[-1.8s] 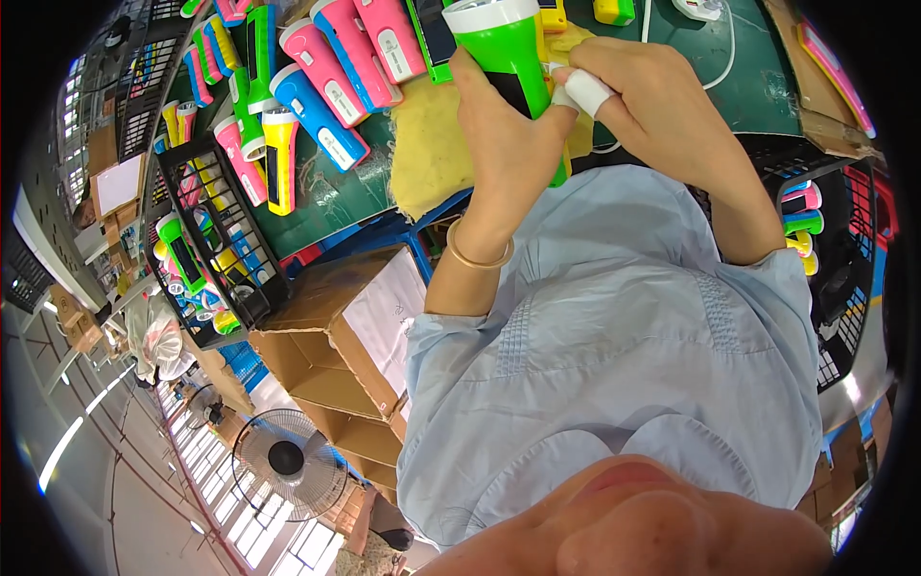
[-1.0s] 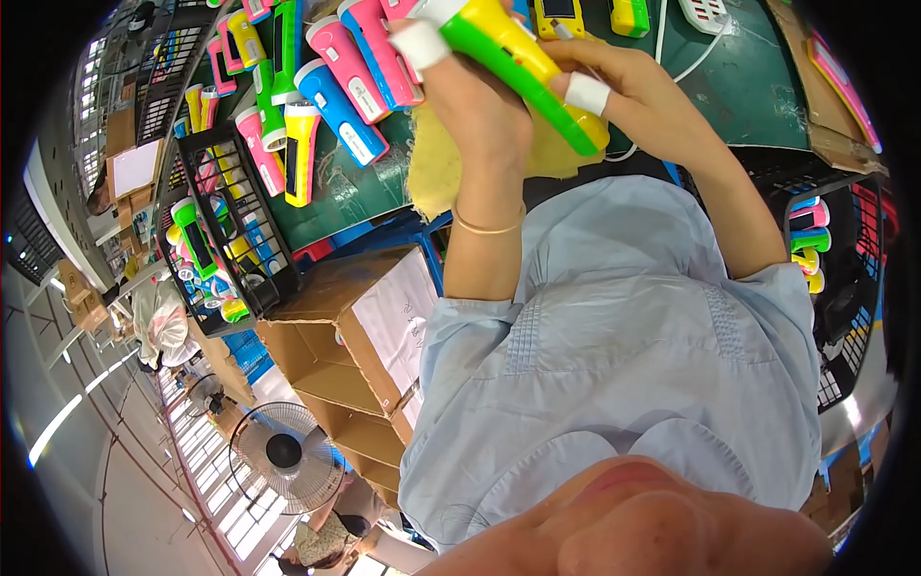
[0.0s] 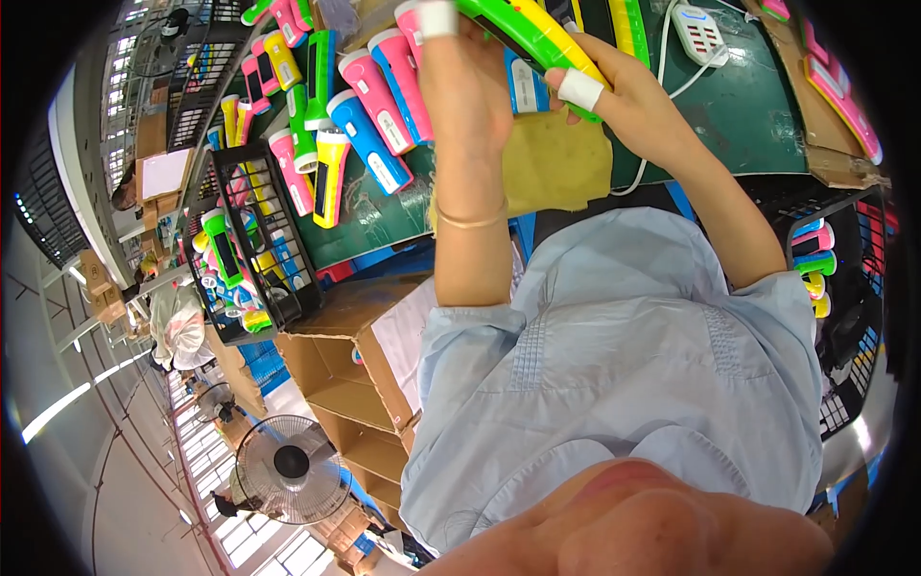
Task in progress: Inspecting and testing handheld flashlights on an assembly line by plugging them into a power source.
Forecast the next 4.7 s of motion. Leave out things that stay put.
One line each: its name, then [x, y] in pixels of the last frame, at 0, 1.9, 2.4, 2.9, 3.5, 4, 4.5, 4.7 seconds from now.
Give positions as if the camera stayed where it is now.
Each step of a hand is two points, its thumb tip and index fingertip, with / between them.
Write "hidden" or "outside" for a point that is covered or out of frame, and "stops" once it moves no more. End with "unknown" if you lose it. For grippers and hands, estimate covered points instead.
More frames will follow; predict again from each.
yellow and blue flashlight: hidden [254, 48] [585, 104] [554, 92] [509, 89] [538, 118] [494, 120] [575, 181]
white USB charging cable: [633, 184] [637, 77] [637, 77] [640, 183] [639, 173] [629, 185] [655, 117] [662, 99]
left hand: [427, 9]/outside [291, 34]/[275, 37] [611, 145]/[583, 88] [531, 37]/[559, 43] [497, 2]/outside [492, 51]/[520, 43] [438, 107]/[494, 55] [601, 184]/[593, 129]

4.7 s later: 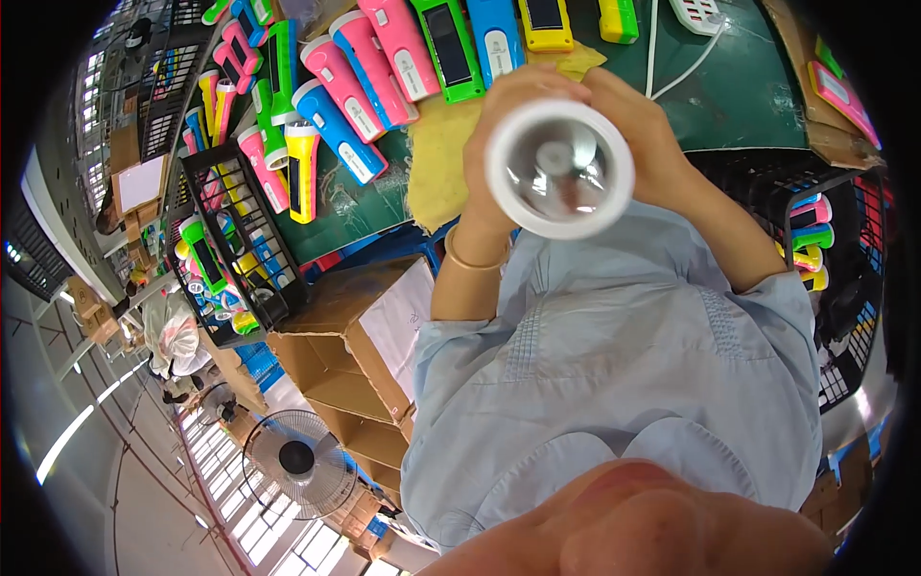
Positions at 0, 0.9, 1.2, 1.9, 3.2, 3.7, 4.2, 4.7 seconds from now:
yellow and blue flashlight: [558, 166] [519, 105] [535, 112] [487, 96] hidden hidden hidden hidden
green and pink flashlight: hidden hidden hidden hidden hidden [234, 61] [731, 90] [512, 77]
white USB charging cable: [651, 69] [621, 164] [622, 164] [628, 156] [672, 92] [672, 92] [670, 53] [627, 155]
left hand: [587, 170]/[576, 109] [560, 114]/[503, 71] [577, 121]/[519, 51] [517, 62]/[459, 41] [254, 43]/[238, 56] [233, 73]/[235, 73] [625, 136]/[573, 76] [492, 32]/[516, 30]
right hand: [567, 167]/[564, 107] [594, 117]/[583, 113] [583, 109]/[609, 123] [620, 99]/[593, 87] unknown

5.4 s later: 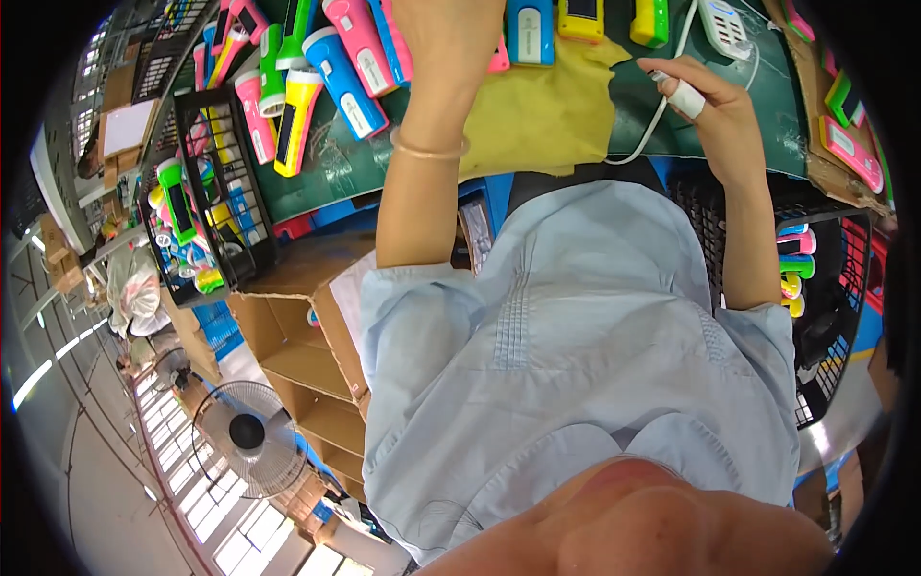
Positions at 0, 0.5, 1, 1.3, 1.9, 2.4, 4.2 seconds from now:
green and pink flashlight: [499, 55] [544, 61] [523, 36] [510, 52] [542, 91] [553, 85] hidden
white USB charging cable: [640, 147] [630, 161] [632, 162] [653, 121] [636, 159] [636, 159] [684, 86]
left hand: outside outside outside [408, 16]/outside [593, 138]/[552, 76] [599, 108]/[549, 39] outside
right hand: [663, 77]/[642, 60] [585, 64]/[584, 44] [605, 135]/[595, 103] [599, 219]/[592, 206] [632, 92]/[617, 74] [618, 92]/[629, 110] [775, 18]/[755, 14]

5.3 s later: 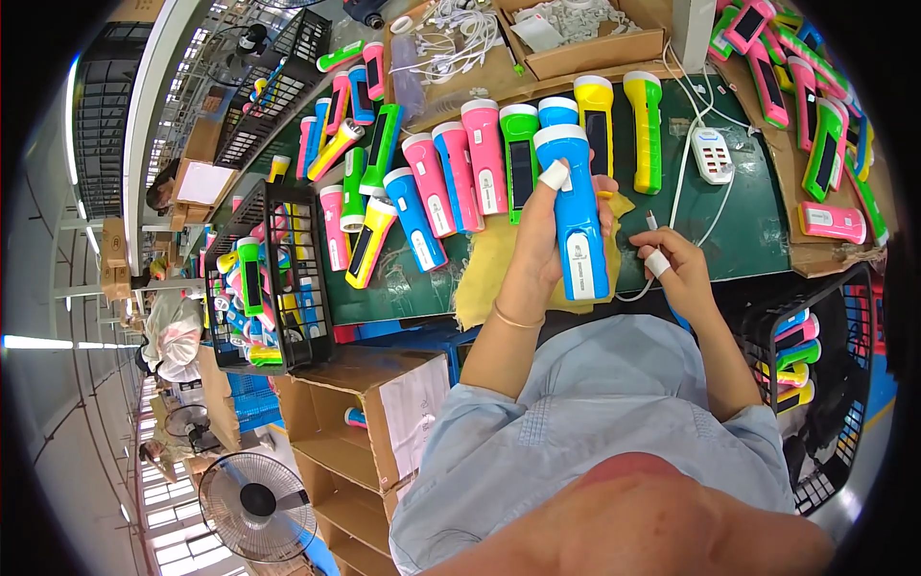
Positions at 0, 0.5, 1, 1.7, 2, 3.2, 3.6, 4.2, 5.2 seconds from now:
blue and pink flashlight: [573, 213] [547, 207] [555, 229] [596, 288] [599, 288] [569, 229] [600, 266] [601, 250] [586, 264]
white USB charging cable: [642, 292] [645, 282] [662, 198] [665, 222] [650, 276] [667, 209] [641, 278] [657, 182] [633, 276]
left hand: [564, 166]/[591, 165] [548, 147]/[481, 126] [492, 198]/[543, 175] [581, 312]/[601, 236] [609, 306]/[585, 244] [608, 244]/[555, 201] [634, 285]/[595, 221] [628, 272]/[604, 230] [594, 282]/[599, 271]
right hand: [646, 253]/[635, 246] [645, 220]/[634, 214] [612, 290]/[609, 277] [589, 293]/[593, 243] [637, 251]/[629, 241] [599, 255]/[606, 243] [587, 295]/[605, 209] [579, 265]/[609, 217] [580, 300]/[584, 225]

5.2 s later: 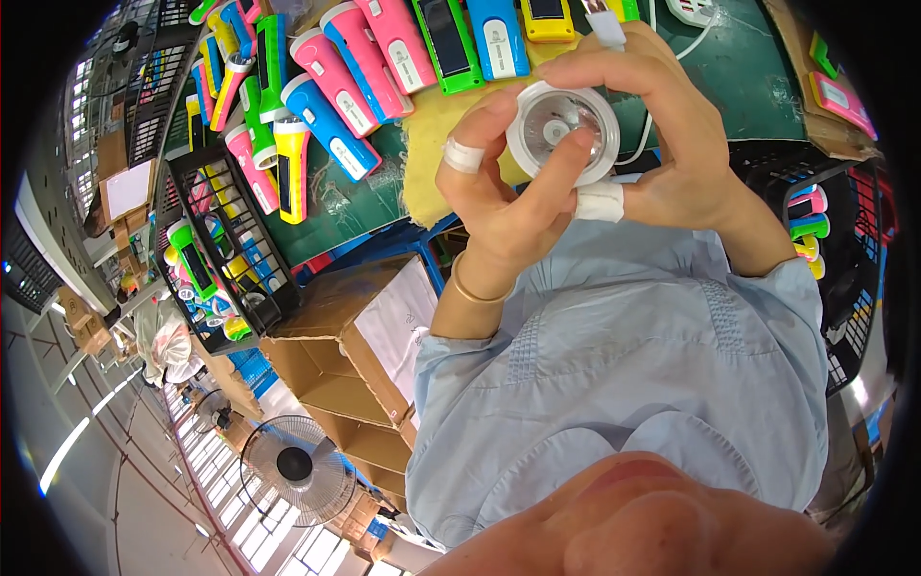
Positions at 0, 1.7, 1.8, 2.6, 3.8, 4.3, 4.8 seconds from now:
blue and pink flashlight: [564, 134] [572, 54] [573, 53] [510, 35] [518, 45] hidden hidden
yellow and pink flashlight: [230, 92] [230, 92] [230, 92] [230, 92] [230, 92] [199, 87] [169, 84]
white USB charging cable: [639, 147] [642, 143] [643, 142] [628, 157] [633, 152] [670, 86] [670, 86]
left hand: [580, 156]/[587, 143] [580, 106]/[554, 42] [575, 99]/[550, 42] [429, 9]/outside outside [242, 89]/[222, 81] [156, 100]/[156, 95]
right hand: [565, 185]/[554, 78] [569, 38]/[576, 17] [568, 33]/[572, 11] [594, 121]/[562, 86] [553, 77]/[542, 57] unknown

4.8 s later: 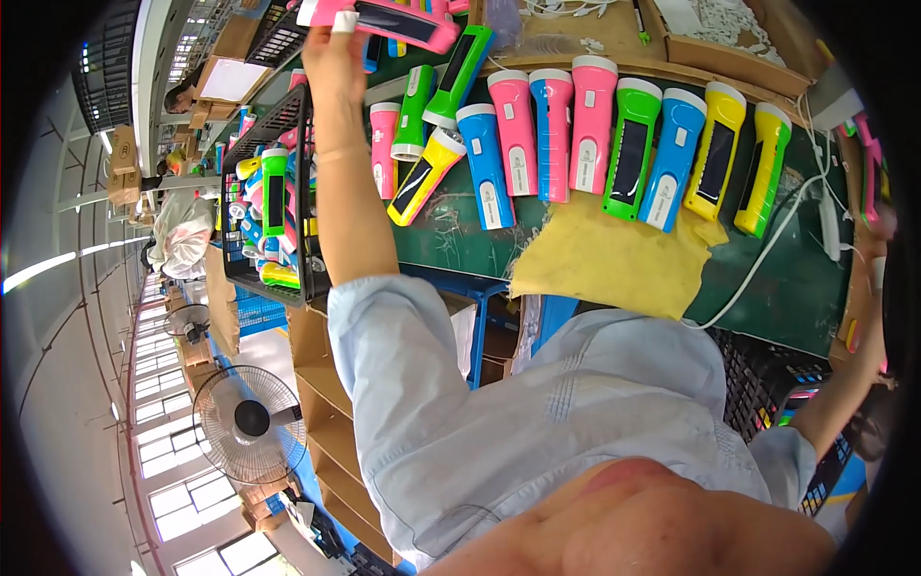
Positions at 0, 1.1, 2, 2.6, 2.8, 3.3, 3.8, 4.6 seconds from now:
yellow and pink flashlight: [386, 20] [691, 235] [752, 388] [585, 328] [535, 349] [519, 357] [503, 315] hidden
white USB charging cable: [748, 274] [694, 302] [744, 274] [721, 296] [719, 292] [732, 286] [741, 286] [712, 314]
left hand: [348, 20]/[347, 16] [682, 165]/[714, 183] [682, 299]/[709, 311] [601, 322]/[619, 282] [546, 343]/[561, 312] [507, 338]/[524, 337] [486, 329]/[484, 322] [461, 28]/[423, 22]
right hand: [858, 256]/[842, 237] [731, 273]/[726, 263] [856, 282]/[830, 243] [733, 255]/[722, 229] [731, 259]/[718, 236] [735, 255]/[721, 231] [731, 247]/[721, 228] [718, 262]/[717, 257]

